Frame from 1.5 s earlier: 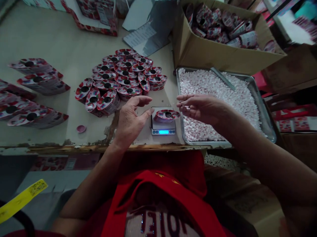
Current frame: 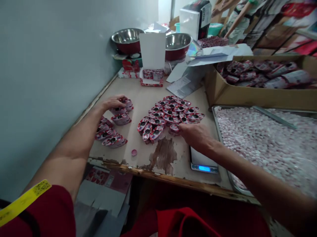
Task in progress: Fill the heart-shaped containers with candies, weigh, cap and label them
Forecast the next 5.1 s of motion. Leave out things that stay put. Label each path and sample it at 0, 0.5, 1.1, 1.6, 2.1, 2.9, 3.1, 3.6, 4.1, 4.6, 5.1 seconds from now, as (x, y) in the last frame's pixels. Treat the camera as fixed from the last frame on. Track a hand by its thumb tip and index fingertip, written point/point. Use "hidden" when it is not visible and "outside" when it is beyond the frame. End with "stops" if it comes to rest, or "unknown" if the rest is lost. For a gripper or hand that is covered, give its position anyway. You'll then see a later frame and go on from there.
red printed candy container: (124, 104) (121, 110) stops
red printed candy container: (175, 128) (206, 150) (209, 151) (209, 151) (192, 148) (134, 109) stops
red printed candy container: (184, 118) (184, 118) (184, 118) (184, 118) (184, 118) (206, 147) (208, 148) stops
handful of small white candies: hidden hidden (249, 149) (238, 146) hidden hidden hidden hidden hidden hidden (278, 144)
right hand: (183, 131)/(183, 133) (214, 153)/(213, 152) (239, 141)/(241, 139) (221, 151)/(222, 151) (202, 125)/(198, 126) (215, 150)/(213, 149) (235, 142)/(232, 141) (218, 146)/(211, 149) (218, 139)/(212, 138) (258, 152)/(255, 149) (279, 145)/(272, 138)

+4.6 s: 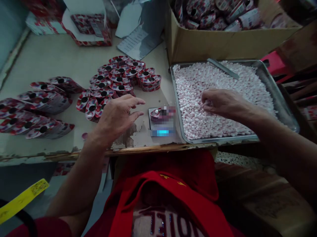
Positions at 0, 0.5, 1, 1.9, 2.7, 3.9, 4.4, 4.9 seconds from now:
red printed candy container: (161, 113) (162, 113) (164, 111) (56, 74) stops
red printed candy container: (150, 81) (150, 81) (150, 81) (150, 81) (150, 81) (158, 114) stops
red printed candy container: (104, 108) (104, 108) (104, 108) (104, 108) (104, 108) (104, 108) (104, 108) (116, 108)
red printed candy container: (92, 109) (92, 109) (92, 109) (92, 109) (92, 109) (92, 109) (92, 109) (105, 106)
red printed candy container: (83, 100) (83, 100) (83, 100) (83, 100) (83, 100) (83, 100) (83, 100) (100, 98)
handful of small white candies: hidden (217, 95) (187, 101) hidden hidden hidden hidden (182, 105)
left hand: (143, 112)/(146, 104) (157, 111)/(156, 110) (168, 110)/(169, 106) (128, 109)/(128, 108) (142, 114)/(140, 106) (52, 65)/(43, 61) (78, 109)/(61, 101) (121, 109)/(104, 92)
right hand: (205, 107)/(203, 105) (218, 96)/(214, 90) (182, 104)/(179, 102) (160, 113)/(161, 114) (154, 110)/(157, 114) (165, 120)/(161, 119) (176, 103)/(172, 101) (173, 100)/(172, 102)

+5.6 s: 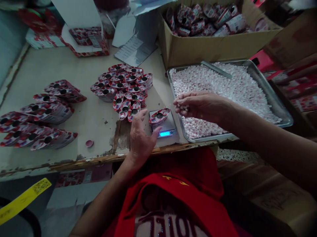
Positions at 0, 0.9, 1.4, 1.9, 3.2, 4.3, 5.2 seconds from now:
red printed candy container: (159, 117) (100, 119) (61, 121) stops
red printed candy container: (134, 111) (133, 111) (162, 117) (166, 116) (76, 117) (81, 116) (81, 116)
red printed candy container: (125, 109) (125, 109) (125, 109) (125, 109) (123, 111) (165, 117) (164, 117)
handful of small white candies: (182, 107) hidden hidden (184, 111) hidden (193, 103) (190, 105)
right hand: (175, 104)/(176, 103) (143, 113)/(141, 116) (170, 115)/(172, 117) (182, 111)/(181, 110) (127, 112)/(127, 113) (190, 108)/(186, 101) (201, 94)/(200, 91)

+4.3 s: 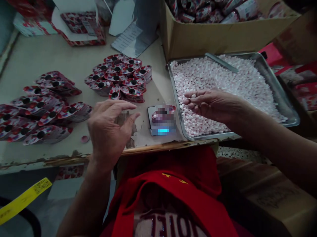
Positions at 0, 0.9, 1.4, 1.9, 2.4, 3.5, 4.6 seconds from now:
red printed candy container: (163, 113) (162, 113) (163, 113) (162, 116) (157, 114) (63, 126) (63, 126)
red printed candy container: (115, 93) (115, 93) (115, 93) (115, 93) (115, 93) (159, 112) (159, 115)
left hand: (136, 112)/(134, 108) (161, 124)/(159, 108) (162, 120)/(156, 108) (160, 111)/(159, 110) (155, 117)/(155, 110) (114, 109)/(111, 101) (128, 116)/(127, 109)
right hand: (191, 104)/(187, 96) (203, 89)/(202, 86) (182, 98)/(183, 99) (163, 111)/(164, 112) (180, 95)/(184, 98) (169, 115)/(166, 118) (165, 109)/(162, 113)

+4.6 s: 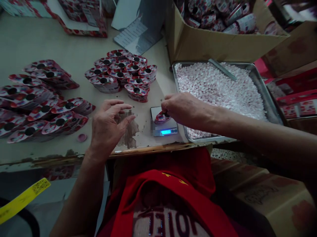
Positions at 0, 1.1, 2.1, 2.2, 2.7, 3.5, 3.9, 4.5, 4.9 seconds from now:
red printed candy container: (162, 117) (162, 117) (162, 117) (162, 117) (109, 111) (84, 115) stops
red printed candy container: (136, 91) (136, 91) (136, 91) (136, 91) (136, 92) (163, 117) (167, 121) stops
left hand: (134, 115)/(133, 108) (147, 117)/(146, 110) (153, 123)/(151, 112) (157, 122)/(155, 111) (115, 115)/(112, 107) (127, 114)/(124, 103) (147, 127)/(143, 112) (152, 132)/(150, 116) (160, 129)/(160, 117)
right hand: (171, 110)/(168, 114) (203, 112)/(200, 112) (166, 104)/(167, 104) (173, 98)/(172, 97) (134, 91)/(141, 95) (171, 119)/(173, 120) (184, 110)/(182, 105) (175, 116)/(177, 115) (176, 107)/(176, 104)

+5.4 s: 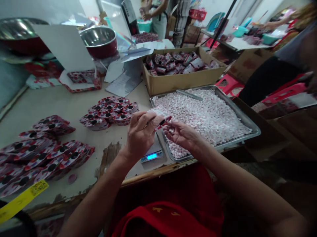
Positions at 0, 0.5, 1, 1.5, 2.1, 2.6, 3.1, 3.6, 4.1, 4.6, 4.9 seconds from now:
red printed candy container: (158, 120) (170, 115) (168, 117) (147, 124) (95, 147) (60, 135) (63, 137) stops
red printed candy container: (123, 118) (123, 118) (123, 118) (123, 118) (123, 119) (140, 131) (149, 137) stops
handful of small white candies: (171, 131) (178, 127) (177, 127) hidden hidden hidden hidden hidden hidden hidden hidden
left hand: (153, 124)/(161, 117) (164, 121)/(171, 115) (165, 122)/(171, 116) (150, 128)/(146, 121) (94, 150)/(91, 143) (64, 137)/(61, 131) unknown
right hand: (169, 124)/(168, 121) (176, 121)/(175, 117) (176, 126)/(176, 119) (188, 107)/(183, 105) (123, 118)/(124, 118) (142, 133)/(147, 134) (160, 132)/(161, 128) (183, 126)/(183, 125) (181, 121)/(183, 120) (150, 135)/(147, 137) (144, 135)/(146, 133)

